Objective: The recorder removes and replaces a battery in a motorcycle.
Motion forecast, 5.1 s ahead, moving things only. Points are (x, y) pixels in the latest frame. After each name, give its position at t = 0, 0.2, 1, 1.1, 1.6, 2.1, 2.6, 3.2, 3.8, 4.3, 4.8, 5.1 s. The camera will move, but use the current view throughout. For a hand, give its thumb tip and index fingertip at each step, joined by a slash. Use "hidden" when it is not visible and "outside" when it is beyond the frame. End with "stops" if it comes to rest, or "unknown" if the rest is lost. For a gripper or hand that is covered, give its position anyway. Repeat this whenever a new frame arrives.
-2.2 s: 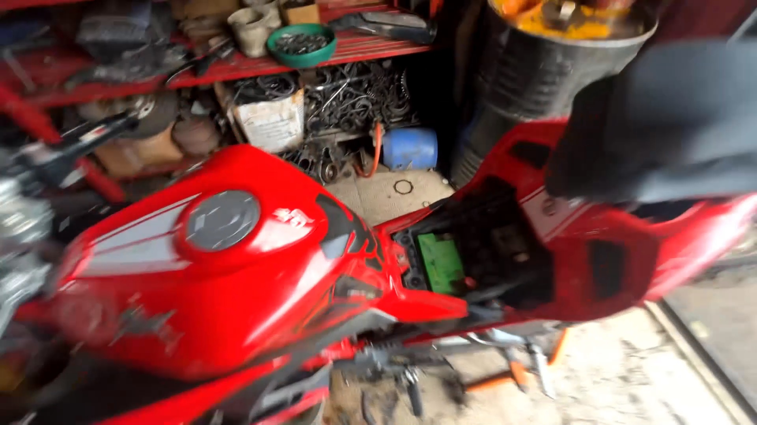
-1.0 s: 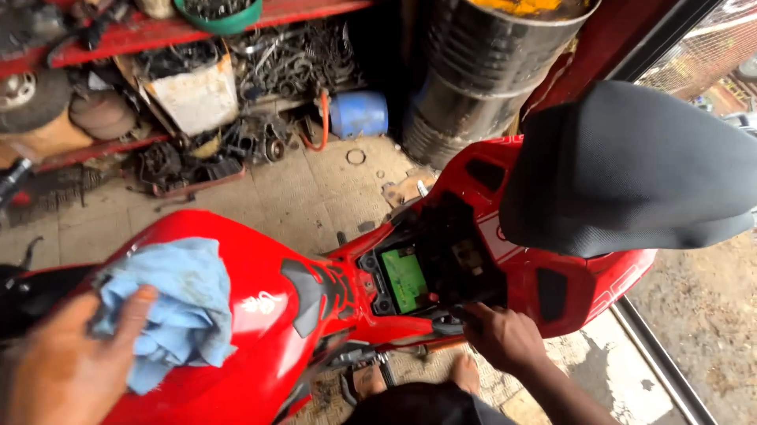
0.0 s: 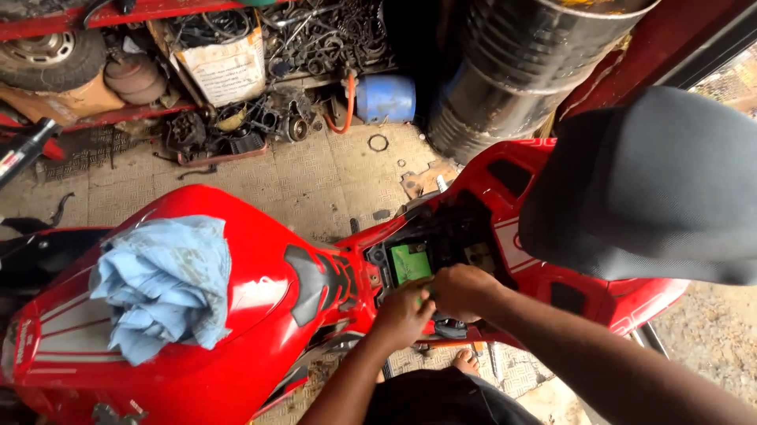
left hand: (435, 302)/(430, 284) (451, 308)/(446, 296) (455, 303)/(448, 291) (457, 301)/(451, 293) (467, 286)/(460, 276) (457, 285)/(451, 284) (448, 306)/(440, 283) (449, 306)/(442, 297) (462, 311)/(443, 285) (455, 304)/(444, 279) (459, 308)/(447, 283) (465, 305)/(452, 285)
right hand: (444, 302)/(449, 300) (448, 316)/(438, 309) (456, 306)/(453, 310) (437, 303)/(448, 311) (458, 302)/(443, 290) (437, 310)/(449, 293) (448, 307)/(453, 281) (445, 310)/(446, 298) (453, 309)/(452, 296) (460, 310)/(443, 297) (468, 312)/(459, 307) (454, 297)/(462, 282)

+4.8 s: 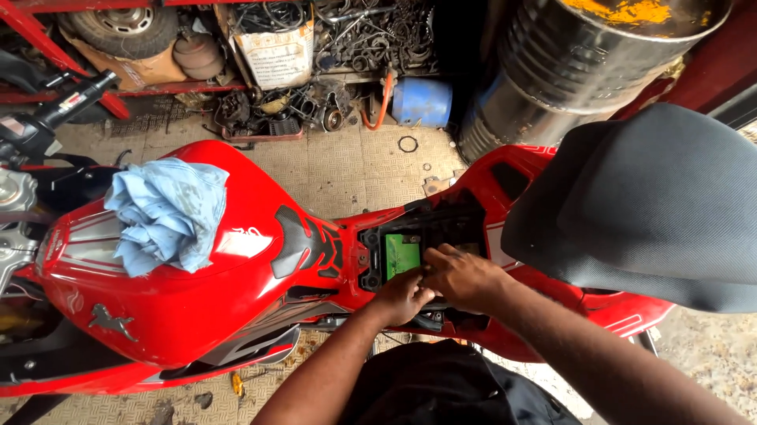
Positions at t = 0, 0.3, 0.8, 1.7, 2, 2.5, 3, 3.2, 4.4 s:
left hand: (434, 292)/(428, 267) (438, 289)/(431, 268) (433, 290)/(425, 267) (428, 289)/(420, 262) (429, 291)/(420, 263) (412, 295)/(417, 283) (420, 291)/(418, 291) (422, 292)/(416, 291) (414, 281)/(408, 280)
right hand: (435, 291)/(427, 285) (424, 275)/(438, 264) (419, 282)/(420, 274) (425, 295)/(413, 282) (423, 288)/(413, 282) (430, 293)/(417, 277) (426, 292)/(426, 263) (432, 288)/(429, 253) (423, 228)/(423, 210)

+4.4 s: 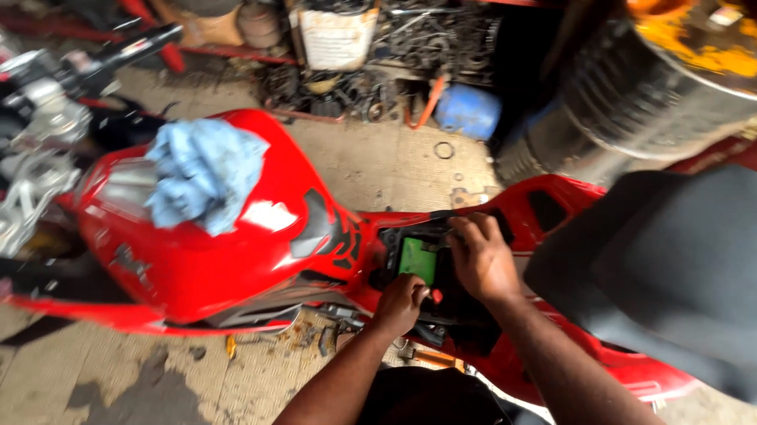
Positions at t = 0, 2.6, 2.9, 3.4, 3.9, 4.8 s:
left hand: (427, 288)/(420, 286) (304, 355)/(304, 356) (302, 355)/(298, 367) (287, 354)/(285, 362) (367, 262)/(369, 262) unknown

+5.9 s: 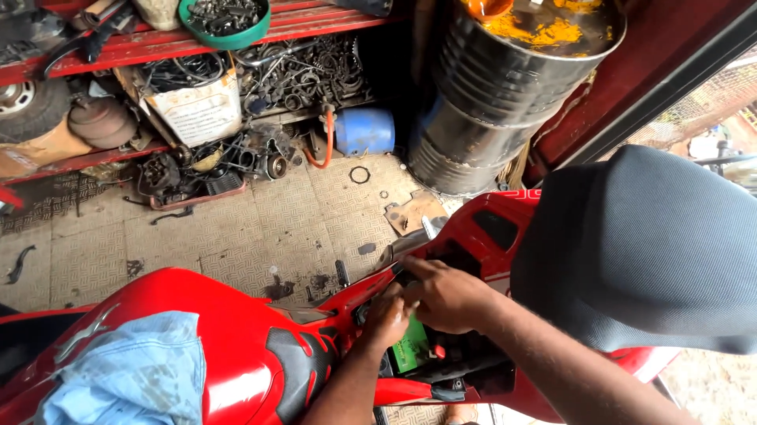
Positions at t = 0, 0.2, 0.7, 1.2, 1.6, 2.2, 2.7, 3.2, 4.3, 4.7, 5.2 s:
green-handled screwdriver: (413, 290) (421, 302) (439, 329) (416, 299) (417, 295) (418, 288) (418, 283) hidden (428, 282) (438, 278) (506, 317)
left hand: (412, 304)/(412, 298) (414, 303)/(416, 299) (415, 310)/(416, 304) (418, 304)/(414, 299) (418, 302)/(414, 293) (413, 302)/(412, 288) (410, 300)/(409, 291) (410, 304)/(409, 293) (410, 303)/(407, 299) (412, 302)/(408, 294) (397, 290)/(397, 294)
right hand: (409, 310)/(404, 304) (412, 299)/(422, 279) (423, 304)/(426, 287) (423, 301)/(413, 281) (418, 298)/(423, 281) (419, 306)/(406, 287) (413, 300)/(413, 261) (423, 299)/(416, 279) (420, 296)/(424, 263) (417, 289)/(426, 277) (465, 313)/(471, 308)

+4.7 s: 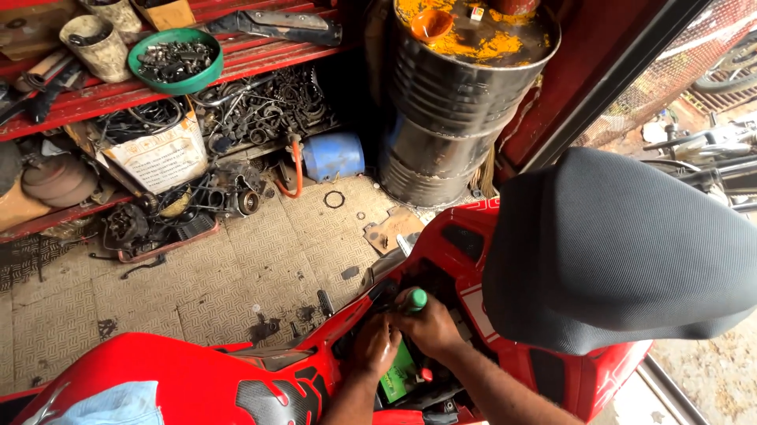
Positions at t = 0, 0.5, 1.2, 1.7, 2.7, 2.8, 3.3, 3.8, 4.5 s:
green-handled screwdriver: (414, 301) (486, 333) (527, 369) (522, 367) (519, 357) (523, 358) (621, 362) outside (465, 385)
battery cable with red terminal cap: (426, 374) (426, 374) (426, 374) (426, 374) (434, 388) (437, 388) (449, 388) (454, 399) (454, 399)
left hand: (396, 327)/(390, 319) (379, 317)/(379, 321) (394, 333)/(390, 331) (400, 334)/(392, 331) (434, 382)/(411, 376) (439, 388)/(414, 379) (434, 373)/(424, 375) (412, 377)/(409, 373) outside/(499, 407)
right hand: (394, 316)/(402, 302) (445, 335)/(450, 328) (489, 380)/(486, 373) (494, 383)/(493, 372) (497, 382)/(490, 371) (500, 381)/(492, 369) unknown

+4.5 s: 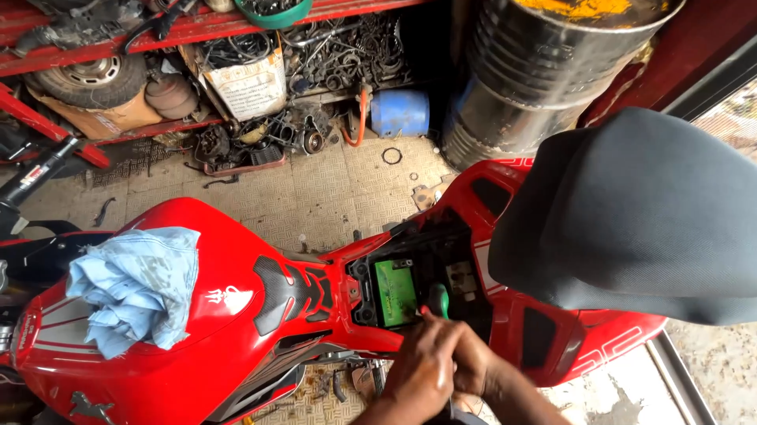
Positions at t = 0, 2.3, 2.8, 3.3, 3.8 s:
green-handled screwdriver: (440, 305) (531, 364) (420, 289) (462, 307) hidden
green motorcycle battery: (396, 292) (390, 275) (370, 280) (369, 309) outside
battery cable with red terminal cap: (425, 311) (425, 311) (399, 307) stops
left hand: (447, 355)/(460, 322) (405, 277)/(370, 232) (391, 279)/(351, 237) (390, 308)/(353, 256) outside
right hand: (429, 311)/(422, 335) (515, 386)/(520, 384) (405, 315)/(400, 314) (439, 332)/(427, 320) outside

